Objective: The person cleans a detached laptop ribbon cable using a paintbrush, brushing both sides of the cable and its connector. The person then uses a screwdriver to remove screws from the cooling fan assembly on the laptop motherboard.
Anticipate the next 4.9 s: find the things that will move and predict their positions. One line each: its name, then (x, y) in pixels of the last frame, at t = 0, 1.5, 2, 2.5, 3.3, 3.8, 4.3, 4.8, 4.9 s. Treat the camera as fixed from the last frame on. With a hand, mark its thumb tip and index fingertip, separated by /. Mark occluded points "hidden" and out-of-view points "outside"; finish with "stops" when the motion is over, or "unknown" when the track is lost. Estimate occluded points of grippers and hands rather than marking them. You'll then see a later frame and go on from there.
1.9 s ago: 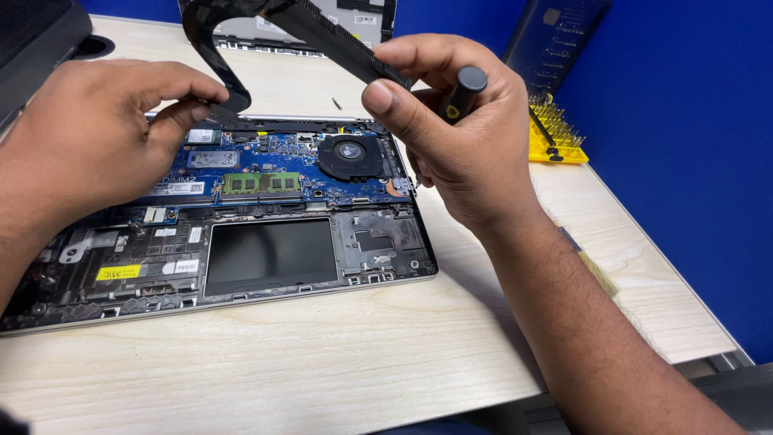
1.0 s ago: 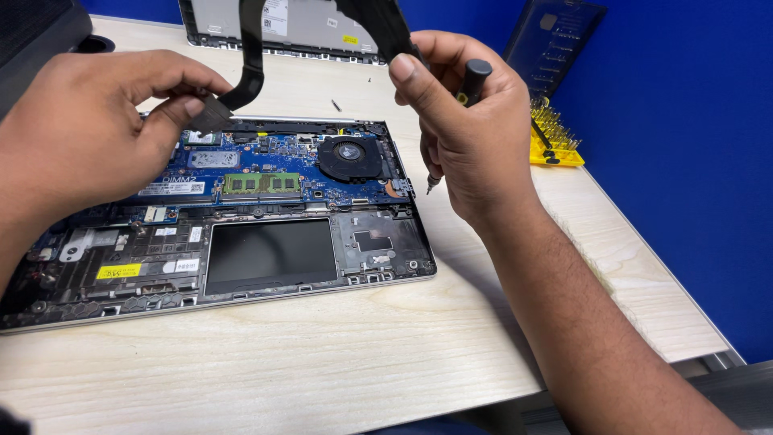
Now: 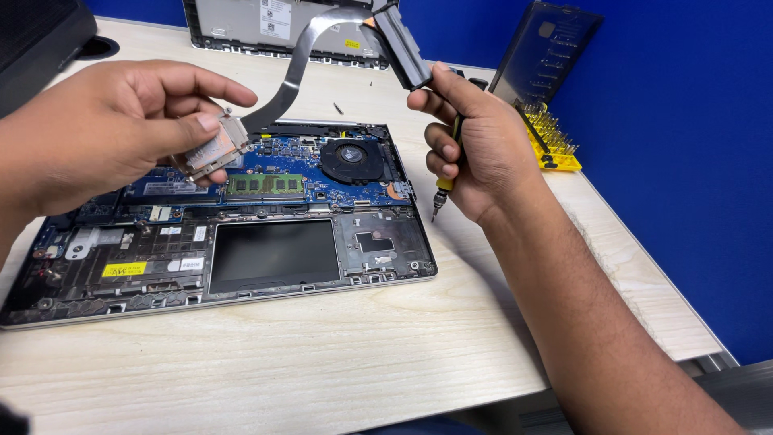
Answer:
black heat pipe with copper plate and fins (ribbon-like heatsink): (307, 39) (300, 48) (273, 71) (255, 85) (248, 84) (242, 80) (196, 38) (259, 129) (269, 148)
yellow and black screwdriver: (452, 160) (445, 180) (441, 200) (422, 205) (414, 211) (412, 217) (408, 204) (408, 193) (404, 193)
left hand: (212, 118)/(245, 107) (190, 61)/(203, 13) (119, 1)/(160, 17) outside outside outside outside (132, 21)/(185, 37) (144, 44)/(210, 52)
right hand: (443, 68)/(427, 88) (419, 101)/(419, 128) (375, 136)/(391, 177) (366, 156)/(340, 187) (358, 165)/(321, 191) (356, 181)/(308, 190) (368, 139)/(336, 166) (372, 151)/(362, 151) (367, 155)/(363, 149)

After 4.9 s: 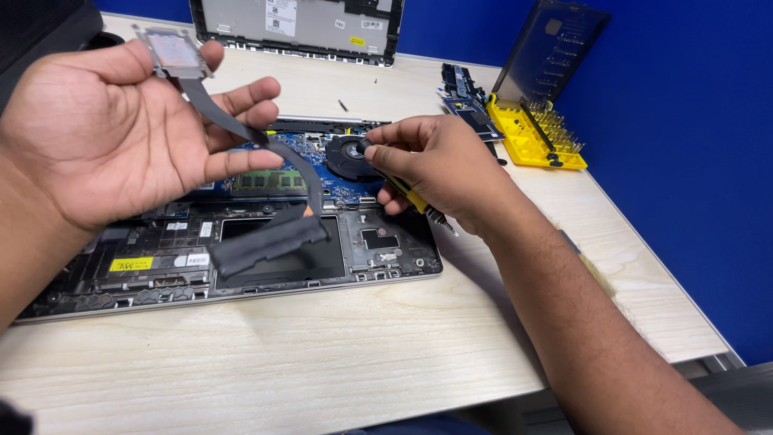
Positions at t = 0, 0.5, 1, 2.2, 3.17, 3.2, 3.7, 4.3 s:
black heat pipe with copper plate and fins (ribbon-like heatsink): (273, 146) (289, 192) (291, 193) (294, 189) stops
yellow and black screwdriver: (407, 191) (422, 155) (453, 210) (449, 204) (448, 209) (448, 208) (442, 196) (442, 196)
wooden paintbrush with red handle tip: (570, 243) (570, 243) (570, 243) (570, 243) (570, 243) (570, 243) (570, 243) (528, 224)
left hand: (150, 44)/(214, 51) (188, 44)/(269, 62) (184, 42)/(268, 59) (184, 39)/(271, 59) (188, 42)/(273, 61) stops
right hand: (369, 152)/(366, 147) (426, 167)/(434, 152) (425, 177)/(434, 159) (420, 175)/(434, 153) (417, 168)/(434, 158) (417, 168)/(434, 159) (473, 158)/(501, 136) (507, 190)/(490, 159)

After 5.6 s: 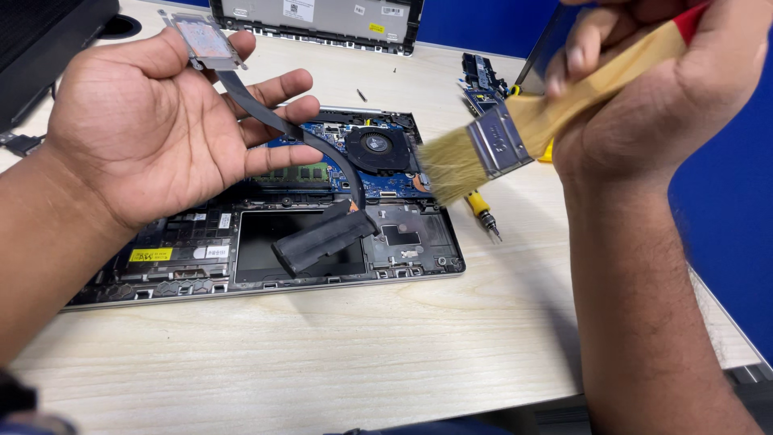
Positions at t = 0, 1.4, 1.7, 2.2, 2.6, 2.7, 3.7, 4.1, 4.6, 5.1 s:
black heat pipe with copper plate and fins (ribbon-like heatsink): (310, 139) (314, 164) (315, 164) (266, 124) (315, 167) (314, 167) (326, 178) (321, 173) (317, 165) (319, 162)
wooden paintbrush with red handle tip: (562, 106) (399, 40) (394, 51) (418, 93) (400, 73) (401, 67) (392, 99) (400, 93) (402, 73) (393, 77)
left hand: (181, 23)/(252, 41) (217, 30)/(315, 46) (219, 26)/(318, 47) (208, 27)/(284, 53) (217, 32)/(293, 56) (222, 29)/(299, 58) (221, 31)/(294, 58) (224, 34)/(294, 61) (218, 23)/(296, 57) (206, 23)/(281, 46)
right hand: outside/(630, 23) (482, 4)/(446, 12) (469, 11)/(438, 13) (482, 20)/(465, 36) outside/(454, 36) (493, 1)/(455, 38) (470, 4)/(434, 63) (468, 31)/(436, 77) (462, 39)/(447, 53) (444, 54)/(436, 44)

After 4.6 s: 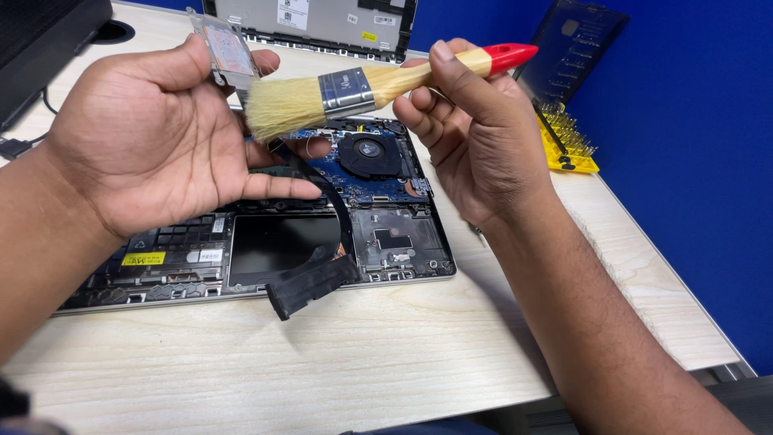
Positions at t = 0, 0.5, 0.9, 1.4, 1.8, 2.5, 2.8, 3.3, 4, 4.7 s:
black heat pipe with copper plate and fins (ribbon-like heatsink): (308, 170) (310, 167) (299, 154) (289, 144) (281, 138) (280, 129) (278, 128) (276, 118) (276, 115) (267, 113)
wooden paintbrush with red handle tip: (393, 81) (383, 85) (405, 76) (427, 115) (425, 116) (450, 140) (449, 108) (473, 94) (418, 121) (457, 85)
left hand: (209, 30)/(288, 64) (198, 29)/(272, 53) (199, 28)/(270, 51) (191, 24)/(263, 48) (180, 17)/(257, 43) (159, 7)/(238, 33) (164, 7)/(241, 32) (169, 16)/(220, 30) (159, 4)/(231, 4) outside
right hand: (451, 48)/(437, 61) (433, 63)/(426, 53) (462, 39)/(457, 43) (454, 57)/(463, 63) (452, 63)/(460, 67) (480, 61)/(468, 101) (510, 46)/(483, 88) (542, 19)/(503, 70) (441, 72)/(438, 75) (489, 32)/(480, 39)

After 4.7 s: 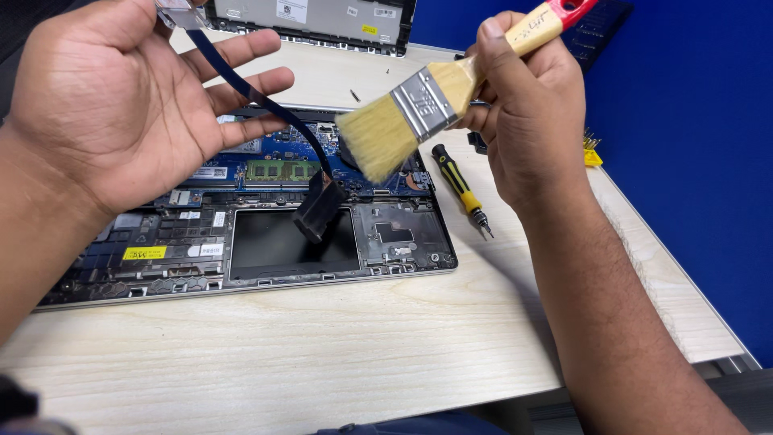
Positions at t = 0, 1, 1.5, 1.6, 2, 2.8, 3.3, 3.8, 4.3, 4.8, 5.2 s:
black heat pipe with copper plate and fins (ribbon-like heatsink): (268, 105) (241, 77) (248, 75) (249, 79) (248, 177) (232, 196) (231, 197) (228, 198) (225, 200) (238, 182) (264, 181)
wooden paintbrush with red handle tip: (460, 79) (372, 96) (460, 86) (483, 90) (496, 119) (467, 128) (478, 135) (451, 198) (412, 244) (417, 231) (426, 224)
left hand: outside outside outside outside outside/(83, 69) outside/(95, 132) outside/(100, 130) (12, 162)/(97, 136) (14, 169)/(98, 141) (122, 150)/(189, 129) (238, 171)/(302, 175)
right hand: (492, 24)/(483, 31) (383, 79)/(390, 66) (503, 18)/(480, 50) (533, 14)/(505, 57) (554, 50)/(514, 91) (536, 81)/(488, 105) (509, 79)/(478, 103) (385, 152)/(415, 174) (334, 224)/(375, 252) (350, 202)/(375, 229) (361, 198)/(377, 226)

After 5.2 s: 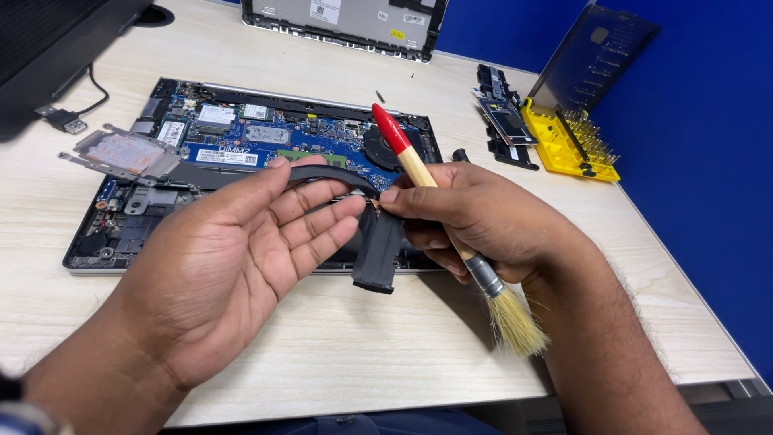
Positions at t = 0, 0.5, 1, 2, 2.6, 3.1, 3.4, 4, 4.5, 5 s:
black heat pipe with copper plate and fins (ribbon-like heatsink): (296, 173) (303, 173) (296, 144) (253, 126) (245, 123) (245, 120) (248, 121) (250, 125) (252, 119) (249, 118)
wooden paintbrush with red handle tip: (447, 224) (448, 221) (504, 144) (468, 95) (422, 142) (426, 129) (435, 114) stops
left hand: (274, 161)/(331, 169) (277, 165)/(339, 157) (275, 134)/(332, 128) (282, 111)/(328, 98) (272, 105)/(318, 90) (278, 103)/(320, 81) (280, 105)/(325, 79) (279, 106)/(325, 81) (286, 103)/(329, 73) (283, 101)/(324, 69)
right hand: (386, 195)/(399, 223) (386, 195)/(405, 226) (549, 70)/(486, 111) (502, 70)/(472, 72) (430, 148)/(417, 138) (430, 142)/(410, 126) (471, 108)/(431, 98) (455, 114)/(419, 101) (482, 104)/(432, 95) (467, 106)/(432, 103)

